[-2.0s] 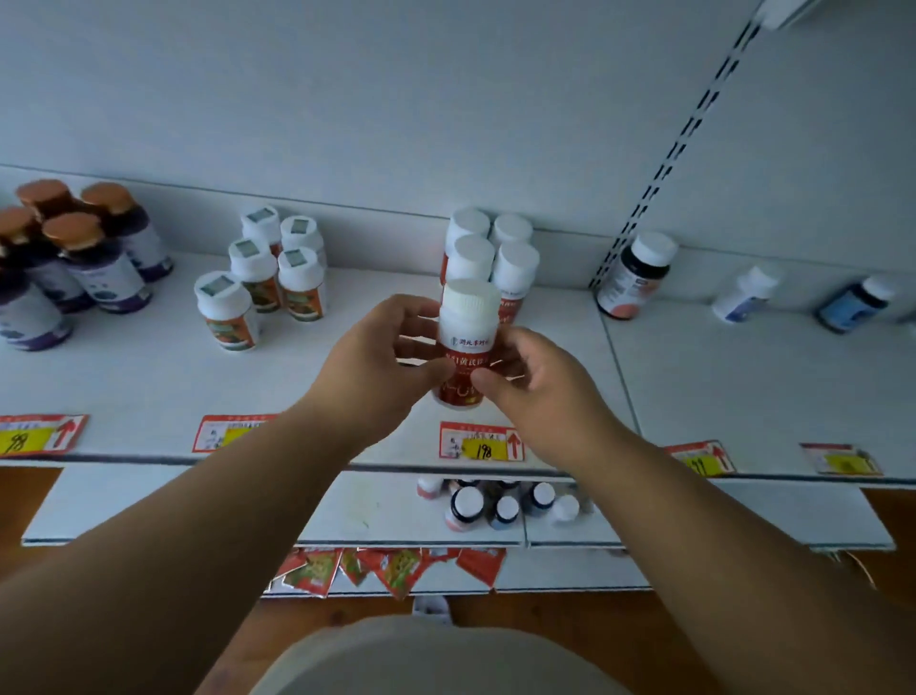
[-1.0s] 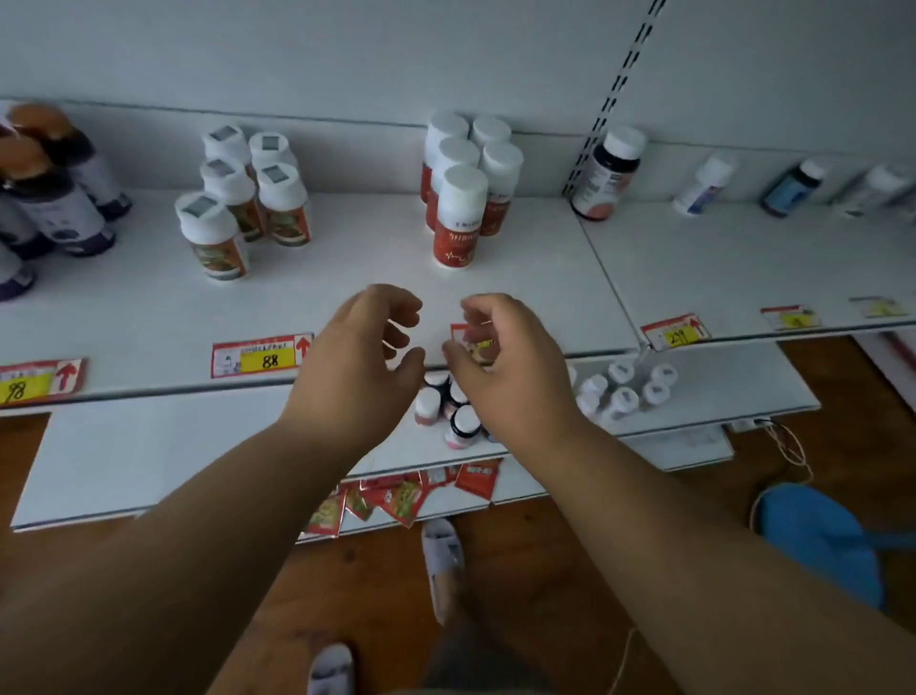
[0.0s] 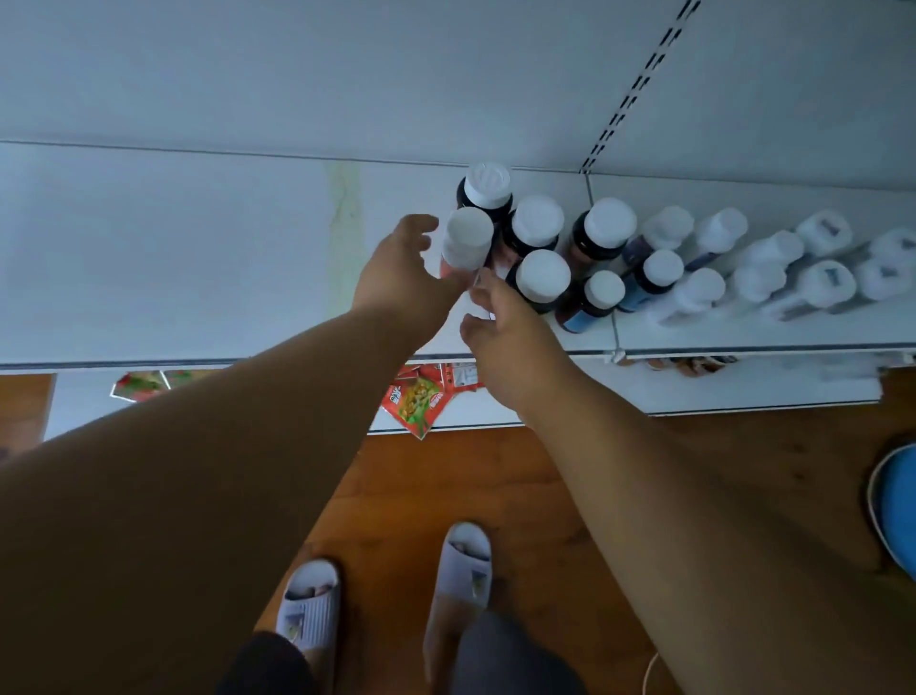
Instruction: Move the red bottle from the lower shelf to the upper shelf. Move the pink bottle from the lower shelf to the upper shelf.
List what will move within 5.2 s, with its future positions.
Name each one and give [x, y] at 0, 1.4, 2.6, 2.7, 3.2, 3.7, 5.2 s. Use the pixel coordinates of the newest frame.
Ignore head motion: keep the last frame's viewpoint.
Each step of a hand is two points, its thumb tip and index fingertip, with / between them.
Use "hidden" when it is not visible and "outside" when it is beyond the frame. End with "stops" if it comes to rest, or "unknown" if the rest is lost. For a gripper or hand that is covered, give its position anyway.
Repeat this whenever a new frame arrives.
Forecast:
dark bottle with pink label: [538, 281] [538, 281] [538, 281] [538, 281] [538, 281] [538, 281] [792, 425]

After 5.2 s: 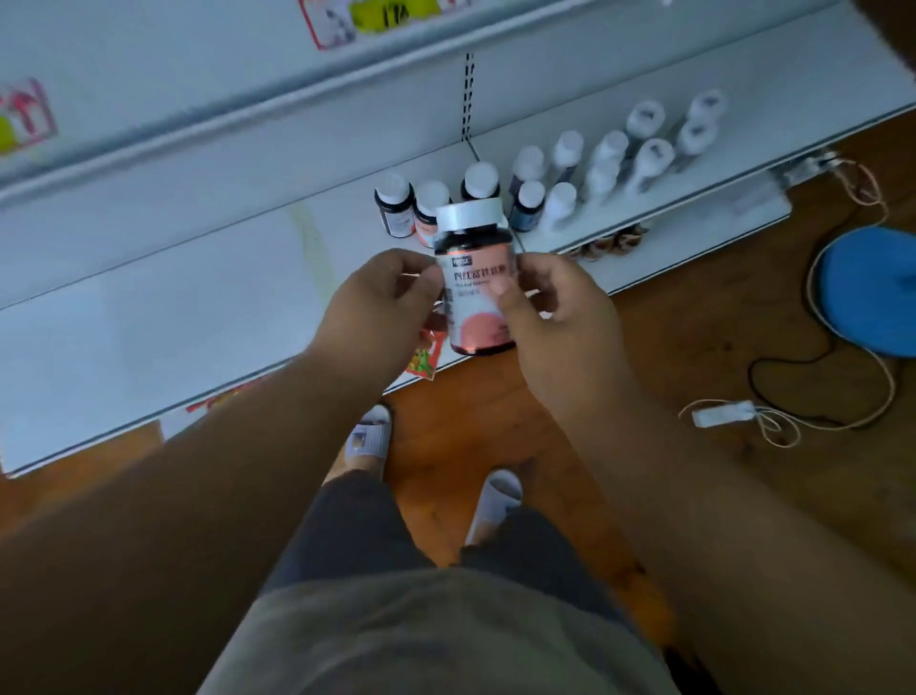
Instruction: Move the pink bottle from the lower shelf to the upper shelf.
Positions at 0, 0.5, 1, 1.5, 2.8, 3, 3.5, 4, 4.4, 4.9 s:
dark bottle with pink label: [478, 278] hidden hidden outside outside stops

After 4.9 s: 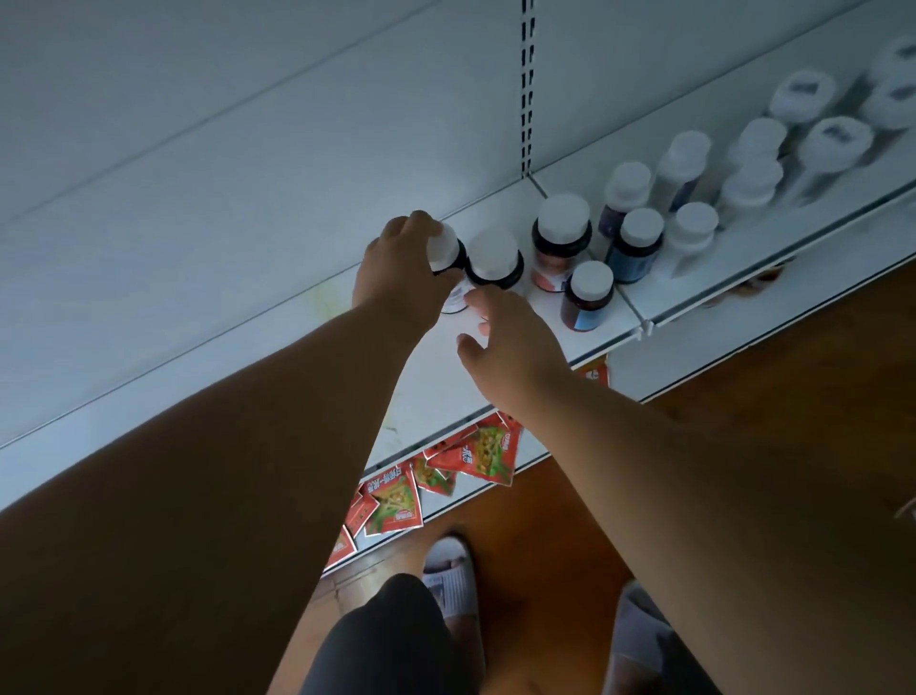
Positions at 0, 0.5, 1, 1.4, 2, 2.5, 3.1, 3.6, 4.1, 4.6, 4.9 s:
dark bottle with pink label: [447, 264] [418, 385] hidden hidden hidden hidden hidden hidden hidden hidden hidden
left hand: [457, 268]/[435, 232] [360, 376]/[349, 326] unknown
right hand: [458, 333]/[464, 292] [491, 381]/[491, 344] unknown

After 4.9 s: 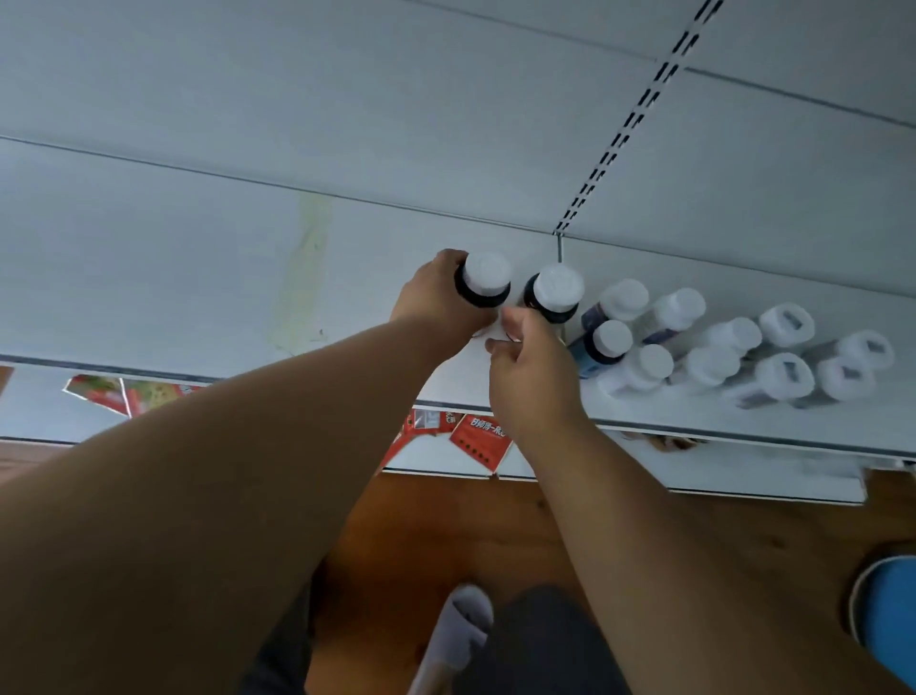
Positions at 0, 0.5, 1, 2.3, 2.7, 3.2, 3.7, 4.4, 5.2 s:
dark bottle with pink label: [481, 291] [355, 433] hidden hidden hidden outside outside stops
left hand: [501, 306]/[472, 260] [355, 396]/[362, 367] unknown
right hand: [506, 343]/[498, 309] [440, 442]/[441, 389] unknown

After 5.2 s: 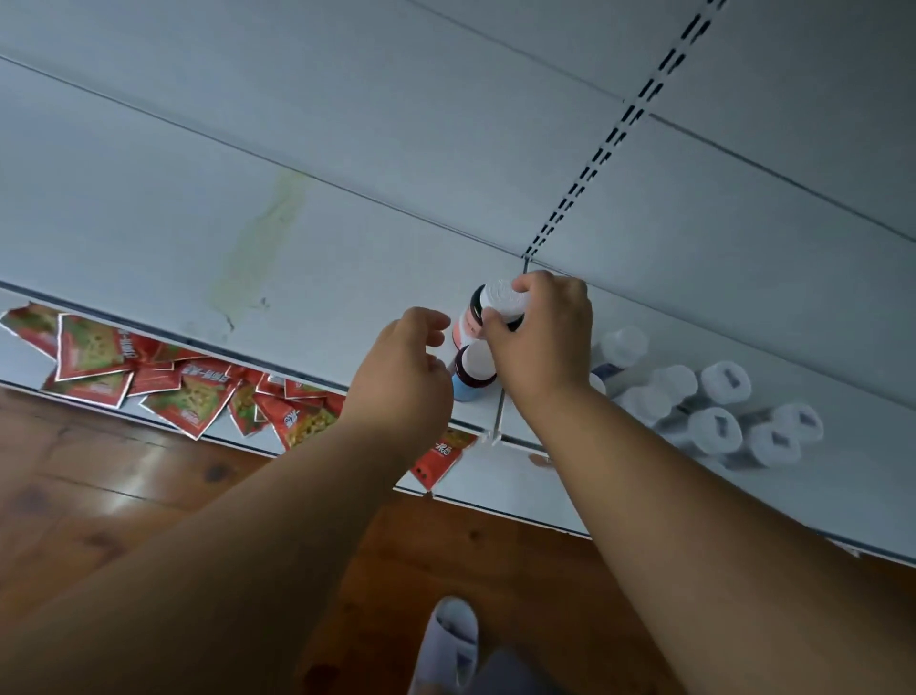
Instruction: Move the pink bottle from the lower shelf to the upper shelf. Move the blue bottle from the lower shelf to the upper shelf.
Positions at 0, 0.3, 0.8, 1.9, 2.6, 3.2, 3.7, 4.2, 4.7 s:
dark bottle with pink label: [488, 311] [476, 306] [127, 456] hidden outside outside stops
small dark bottle with blue label: [472, 371] [472, 371] [472, 371] [472, 371] [472, 371] [472, 371] [472, 371] [480, 380] outside
left hand: [425, 355]/[442, 313] [419, 348]/[433, 302] outside/[200, 422] unknown
right hand: [486, 311]/[511, 285] [476, 287]/[505, 273] unknown

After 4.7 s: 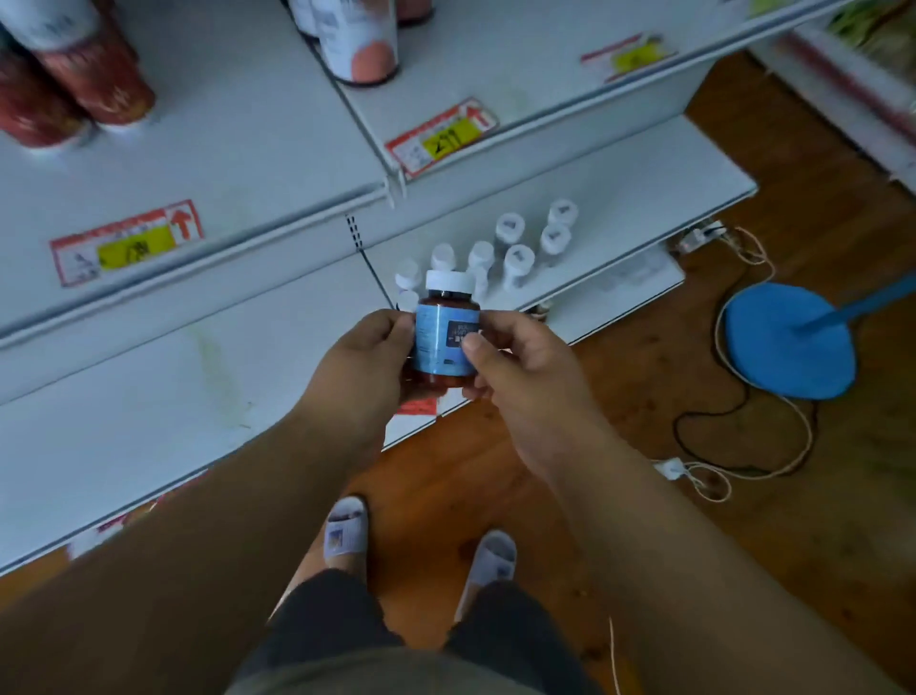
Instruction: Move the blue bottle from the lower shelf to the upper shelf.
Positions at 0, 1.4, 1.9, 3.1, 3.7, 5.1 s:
small dark bottle with blue label: [447, 330] outside outside outside outside hidden
left hand: [406, 321]/[429, 325] outside outside outside [573, 221]/[586, 173] [397, 318]/[390, 301]
right hand: [466, 338]/[462, 317] outside outside outside [609, 167]/[626, 124] [431, 346]/[444, 321]

